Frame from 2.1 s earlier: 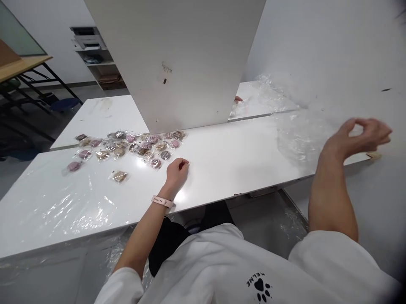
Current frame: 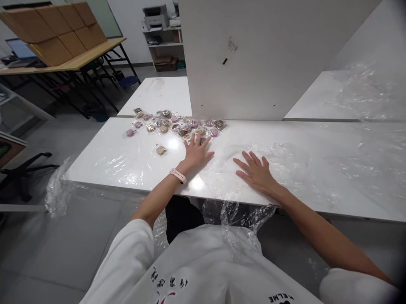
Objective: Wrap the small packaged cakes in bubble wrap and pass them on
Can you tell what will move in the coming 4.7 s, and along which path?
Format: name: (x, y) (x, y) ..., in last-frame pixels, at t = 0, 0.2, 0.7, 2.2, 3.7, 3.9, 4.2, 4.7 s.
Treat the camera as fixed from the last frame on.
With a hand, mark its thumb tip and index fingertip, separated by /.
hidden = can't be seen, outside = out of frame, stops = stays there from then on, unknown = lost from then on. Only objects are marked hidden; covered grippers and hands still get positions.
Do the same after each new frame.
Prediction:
clear bubble wrap sheet: (260, 171) (259, 166) (242, 163) (251, 156) (252, 160) (250, 161) stops
pink packaged cake: (192, 146) (192, 146) (192, 146) (192, 146) (229, 165) (229, 164) stops
dark purple packaged cake: (202, 140) (202, 140) (202, 140) (202, 140) (247, 169) (247, 169) (247, 165) (246, 165)
left hand: (212, 152)/(210, 139) (202, 160)/(204, 155) (173, 159)/(177, 159) (217, 155)/(216, 153) (228, 162)/(232, 157) (229, 173)/(236, 166) (226, 157)/(225, 156) (214, 170)/(211, 170)
right hand: (238, 172)/(235, 160) (239, 172)/(234, 161) (238, 132)/(237, 128) (258, 160)/(258, 160) (254, 165)/(255, 160) (246, 176)/(244, 166) (253, 165)/(254, 161) (252, 164)/(254, 167)

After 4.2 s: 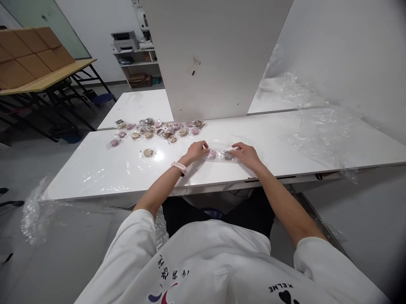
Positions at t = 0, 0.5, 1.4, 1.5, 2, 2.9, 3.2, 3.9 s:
clear bubble wrap sheet: (226, 150) (226, 151) (238, 148) (236, 148) (224, 146) (224, 143) (278, 98) (252, 110)
left hand: (208, 150)/(207, 149) (200, 160)/(198, 161) (218, 161)/(225, 154) (219, 161)/(226, 155) (214, 159)/(221, 155) (208, 146)/(210, 141) (207, 149)/(211, 144) (207, 149)/(211, 145)
right hand: (231, 151)/(231, 150) (230, 151)/(233, 154) (253, 157)/(259, 154) (253, 159)/(258, 161) (220, 163)/(211, 148) (233, 142)/(229, 141) (269, 101)/(265, 100) (280, 148)/(281, 147)

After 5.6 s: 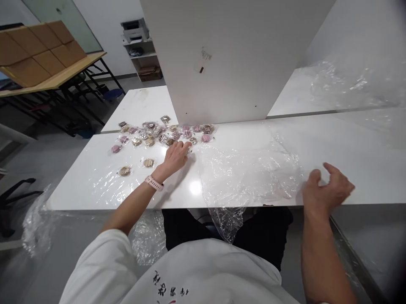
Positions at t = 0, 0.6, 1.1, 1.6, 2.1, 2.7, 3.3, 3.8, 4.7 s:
clear bubble wrap sheet: (247, 173) (262, 171) (247, 173) (234, 174) (261, 171) (252, 168) stops
tan packaged cake: hidden (228, 178) (220, 164) (219, 167) (223, 169) hidden hidden (219, 187) (215, 188)
left hand: (184, 153)/(192, 146) (224, 180)/(232, 175) (217, 169)/(223, 164) (216, 170)/(223, 164) (217, 172)/(224, 166) (217, 192)/(230, 176) (215, 190)/(228, 180) (197, 206)/(212, 189) (213, 187)/(213, 188)
right hand: (313, 171)/(322, 162) (334, 157)/(326, 158) (277, 183)/(275, 166) (249, 159)/(251, 154) (328, 167)/(321, 156) (234, 187)/(225, 175) (230, 177)/(223, 174) (260, 214)/(239, 207) (234, 199)/(232, 202)

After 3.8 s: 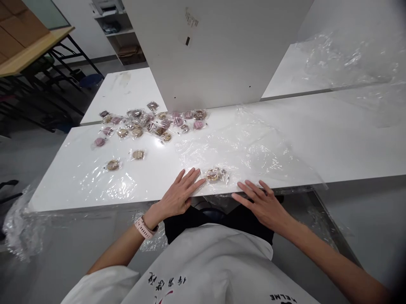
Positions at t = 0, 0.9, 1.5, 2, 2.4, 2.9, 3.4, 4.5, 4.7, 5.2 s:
clear bubble wrap sheet: (244, 154) (245, 155) (239, 153) (241, 149) (241, 148) (244, 150) (247, 152) (252, 155) (254, 157) (246, 148)
tan packaged cake: (213, 176) (209, 177) (206, 178) (205, 157) (205, 159) (206, 161) (206, 156) hidden hidden hidden
dark brown packaged cake: (223, 175) (219, 173) (216, 175) (221, 157) (221, 160) (221, 161) (219, 160) (230, 156) hidden hidden
left hand: (192, 196)/(206, 179) (207, 176)/(207, 177) (202, 170)/(207, 173) (198, 158)/(194, 171) (200, 168)/(205, 157) (200, 154)/(201, 150) (190, 151)/(178, 141) (223, 165)/(228, 147) (227, 168)/(237, 154) (227, 169)/(236, 172)
right hand: (254, 198)/(233, 193) (229, 187)/(226, 189) (219, 179)/(209, 173) (218, 151)/(223, 154) (220, 168)/(216, 155) (227, 150)/(224, 150) (220, 164)/(214, 156) (221, 166)/(218, 161) (233, 177)/(226, 171) (248, 153)/(242, 152)

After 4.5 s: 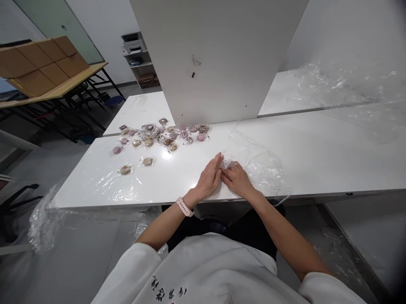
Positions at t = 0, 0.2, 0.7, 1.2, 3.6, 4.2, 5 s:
clear bubble wrap sheet: (251, 165) (252, 167) (244, 158) (226, 166) (267, 107) (264, 112) hidden
clear bubble wrap sheet: hidden hidden hidden hidden (366, 117) (366, 117) (251, 160)
left hand: (221, 171)/(225, 155) (225, 175)/(235, 162) (226, 177)/(234, 180) (223, 174)/(229, 174) (189, 178)/(191, 175) (191, 178)/(193, 173) (189, 177)/(188, 172)
right hand: (221, 173)/(219, 169) (231, 183)/(224, 177) (244, 161)/(239, 161) (211, 162)/(212, 162) (268, 102)/(269, 105) (337, 127)/(338, 130) (237, 171)/(234, 164)

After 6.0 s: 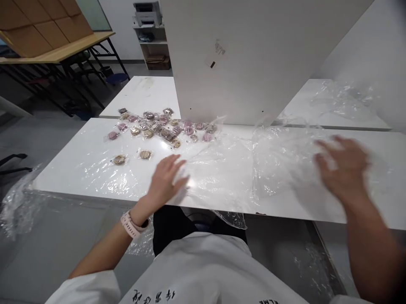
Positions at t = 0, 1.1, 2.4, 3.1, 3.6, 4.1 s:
clear bubble wrap sheet: (244, 169) (244, 169) (225, 178) (232, 172) (230, 168) (227, 170)
left hand: (188, 177)/(187, 163) (170, 153)/(175, 140) (188, 209)/(199, 193) unknown
right hand: (310, 160)/(310, 149) (227, 177)/(219, 171) (231, 228)/(224, 215) (243, 181)/(248, 188) (238, 188)/(235, 174) (232, 182)/(235, 187)

